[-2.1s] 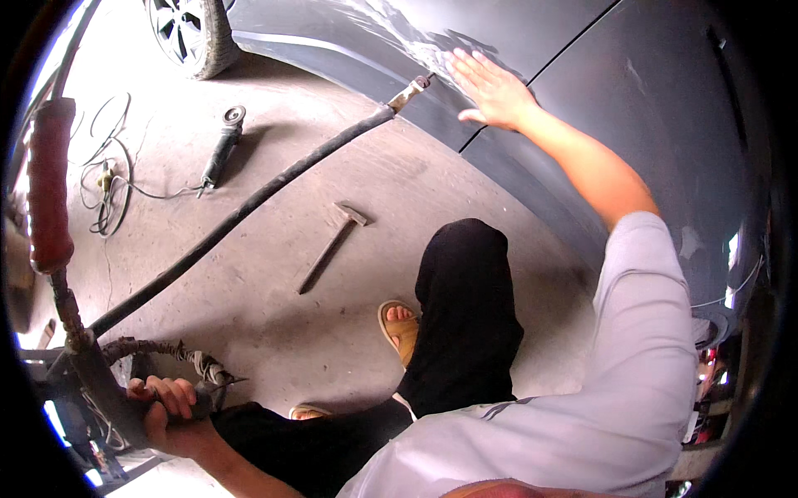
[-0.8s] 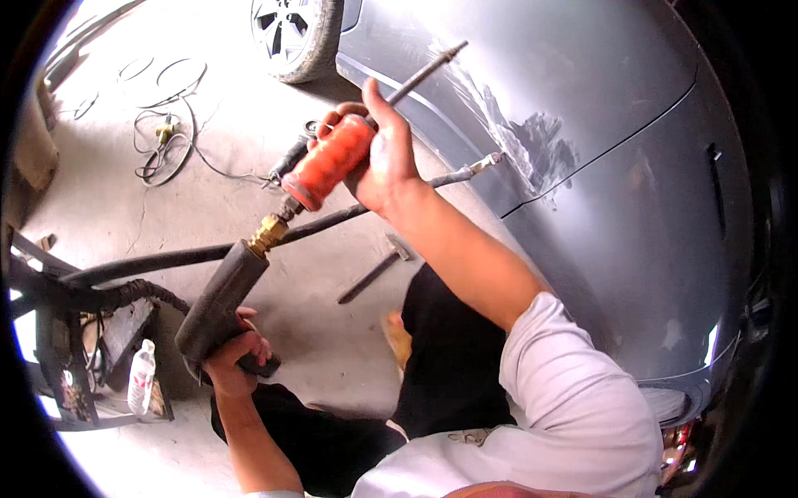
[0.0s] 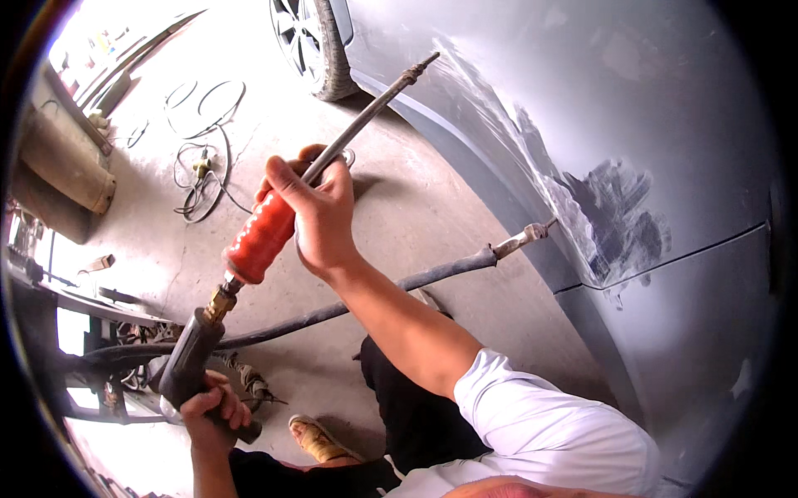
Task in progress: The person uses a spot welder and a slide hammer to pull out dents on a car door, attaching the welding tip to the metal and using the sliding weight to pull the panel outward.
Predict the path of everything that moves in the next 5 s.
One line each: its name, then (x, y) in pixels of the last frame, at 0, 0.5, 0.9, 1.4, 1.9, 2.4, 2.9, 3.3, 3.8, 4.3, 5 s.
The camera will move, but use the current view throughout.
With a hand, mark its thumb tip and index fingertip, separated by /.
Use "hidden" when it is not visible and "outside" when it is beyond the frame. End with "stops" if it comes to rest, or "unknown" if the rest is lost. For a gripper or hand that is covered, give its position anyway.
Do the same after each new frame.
spot welder gun with red slide hammer: (258, 243) (272, 235) (278, 228) (281, 220) (289, 219) (297, 224) (275, 220) (278, 215) (278, 214) (289, 193) (278, 205)
left hand: (208, 389)/(220, 381) (220, 383)/(233, 371) (222, 374)/(235, 364) (225, 382)/(232, 363) (228, 379)/(240, 366) (245, 385)/(226, 361) (228, 378)/(240, 358) (231, 375)/(242, 357) (231, 375)/(240, 357) (228, 380)/(235, 354) (230, 374)/(223, 349)
right hand: (271, 160)/(299, 157) (289, 154)/(315, 155) (290, 155)/(315, 154) (301, 134)/(317, 141) (313, 130)/(314, 148) (318, 137)/(311, 159) (280, 149)/(296, 159) (285, 146)/(298, 155) (285, 144)/(299, 153) (312, 103)/(318, 121) (287, 133)/(301, 142)

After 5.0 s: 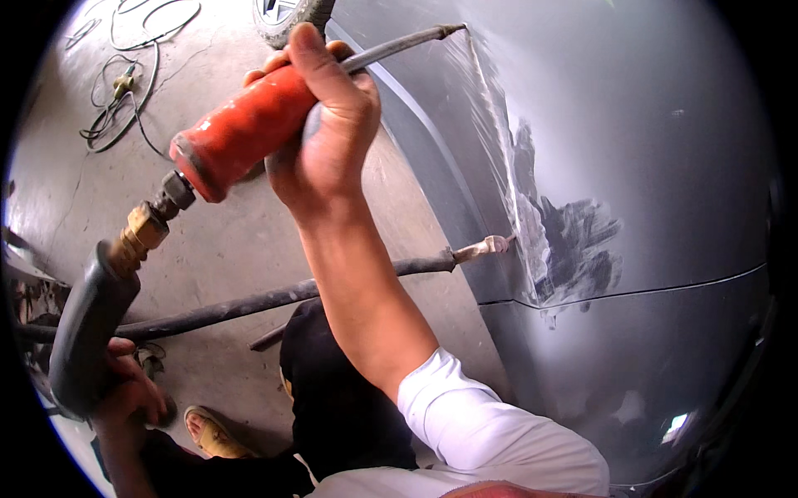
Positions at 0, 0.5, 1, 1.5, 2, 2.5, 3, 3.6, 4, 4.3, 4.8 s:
spot welder gun with red slide hammer: (233, 138) (229, 148) (229, 148) (230, 150) (228, 149) (228, 156) (231, 152) (231, 167) stops
left hand: (129, 382)/(115, 340) (120, 383)/(127, 344) (121, 380)/(128, 342) (122, 385)/(127, 345) (124, 384)/(130, 348) (129, 397)/(136, 358) (127, 390)/(122, 350) (127, 396)/(129, 356) (126, 391)/(130, 354) (128, 391)/(128, 354) (128, 394)/(127, 363)
right hand: (316, 32)/(312, 57) (294, 45)/(304, 61) (293, 50)/(306, 63) (293, 52)/(305, 67) (299, 59)/(307, 73) (310, 41)/(313, 67) (309, 44)/(312, 72) (294, 64)/(315, 85) (291, 65)/(304, 86) (292, 66)/(307, 84) (294, 71)/(312, 88)

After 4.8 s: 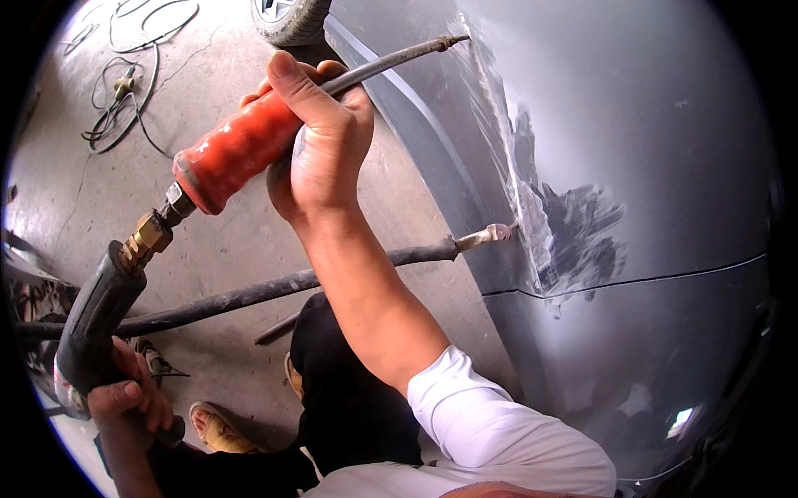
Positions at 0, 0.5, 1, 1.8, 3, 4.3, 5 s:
spot welder gun with red slide hammer: (229, 156) (231, 161) (234, 158) (231, 164) (234, 160) (237, 167) (235, 171)
left hand: (130, 386)/(130, 356) (132, 391)/(138, 355) (143, 390)/(131, 354) (133, 397)/(130, 352) (133, 397)/(128, 357) (135, 396)/(133, 355) (137, 402)/(141, 360)
right hand: (290, 61)/(309, 77) (323, 39)/(318, 70) (319, 42)/(308, 80) (301, 54)/(315, 83) (314, 48)/(319, 76) (307, 55)/(319, 84) (314, 63)/(307, 88)

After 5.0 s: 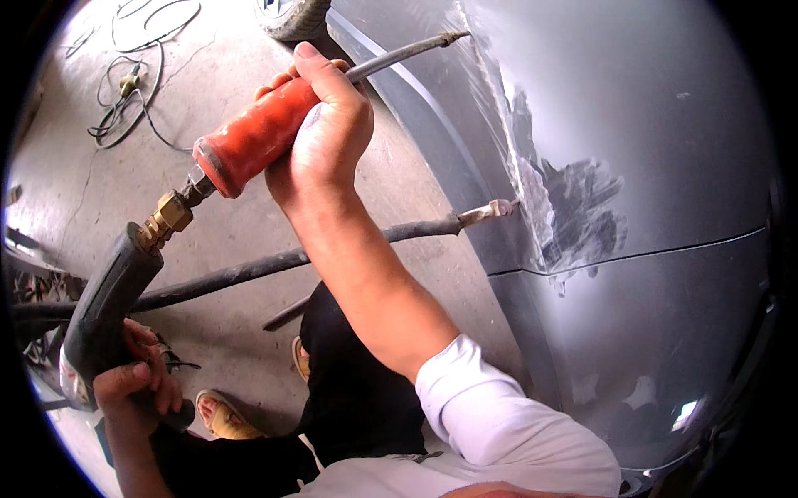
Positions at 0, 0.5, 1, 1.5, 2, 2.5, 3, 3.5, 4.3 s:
right hand: (323, 43)/(316, 66) (335, 36)/(322, 65) (323, 39)/(323, 70) (321, 45)/(332, 64) (324, 46)/(327, 70) (321, 62)/(310, 81) (322, 47)/(315, 78) (336, 45)/(318, 79) (339, 48)/(322, 68)

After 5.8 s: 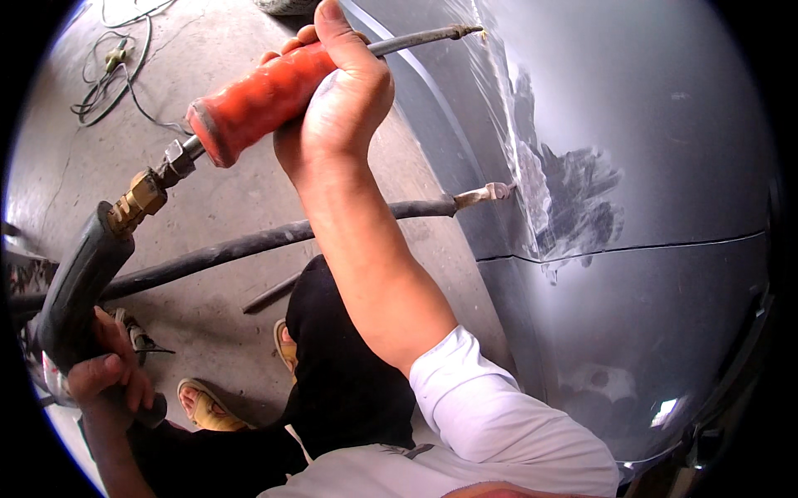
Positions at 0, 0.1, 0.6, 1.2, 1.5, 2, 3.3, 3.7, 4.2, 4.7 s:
spot welder gun with red slide hammer: (252, 108) (264, 101) (248, 121) (252, 118) (254, 119) (254, 119) (255, 121) (268, 112) (248, 124) (257, 113)
left hand: (114, 362)/(115, 324) (116, 363)/(117, 327) (123, 354)/(106, 320) (126, 368)/(113, 324) (127, 364)/(113, 323) (127, 367)/(114, 323) (125, 367)/(113, 327) (130, 365)/(116, 330) (126, 354)/(110, 326) (115, 364)/(108, 322)
right hand: (332, 15)/(334, 45) (365, 3)/(353, 30) (351, 18)/(330, 45) (346, 10)/(332, 40) (350, 10)/(334, 41) (349, 9)/(335, 39) (353, 9)/(334, 39) (372, 9)/(352, 29) (348, 25)/(325, 49) (344, 12)/(338, 39)

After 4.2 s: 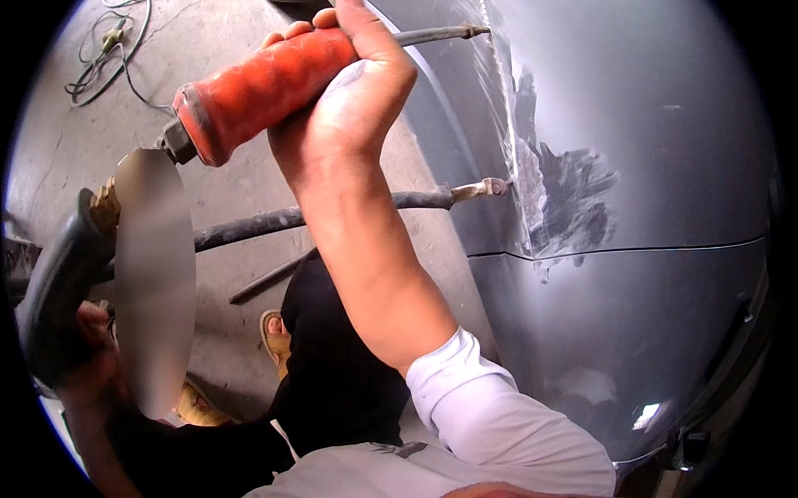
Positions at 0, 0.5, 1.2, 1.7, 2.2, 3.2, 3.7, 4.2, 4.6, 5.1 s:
spot welder gun with red slide hammer: (251, 101) (263, 90) (271, 88) (272, 90) (331, 69) (247, 108) (253, 109) (255, 110) (280, 97) (272, 101)
left hand: (110, 344)/(94, 313) (98, 355)/(92, 309) (102, 355)/(94, 310) (103, 356)/(95, 316) (108, 359)/(97, 328) (100, 372)/(90, 318) (100, 368)/(91, 321) (100, 363)/(94, 325) (91, 352)/(125, 352) (97, 334)/(83, 306)
right hand: (365, 7)/(338, 29) outside/(351, 21) outside/(367, 20) outside/(364, 20) outside/(397, 6) (357, 5)/(354, 28) (362, 7)/(359, 29) (361, 16)/(354, 40) (414, 10)/(372, 16) (392, 11)/(352, 33)

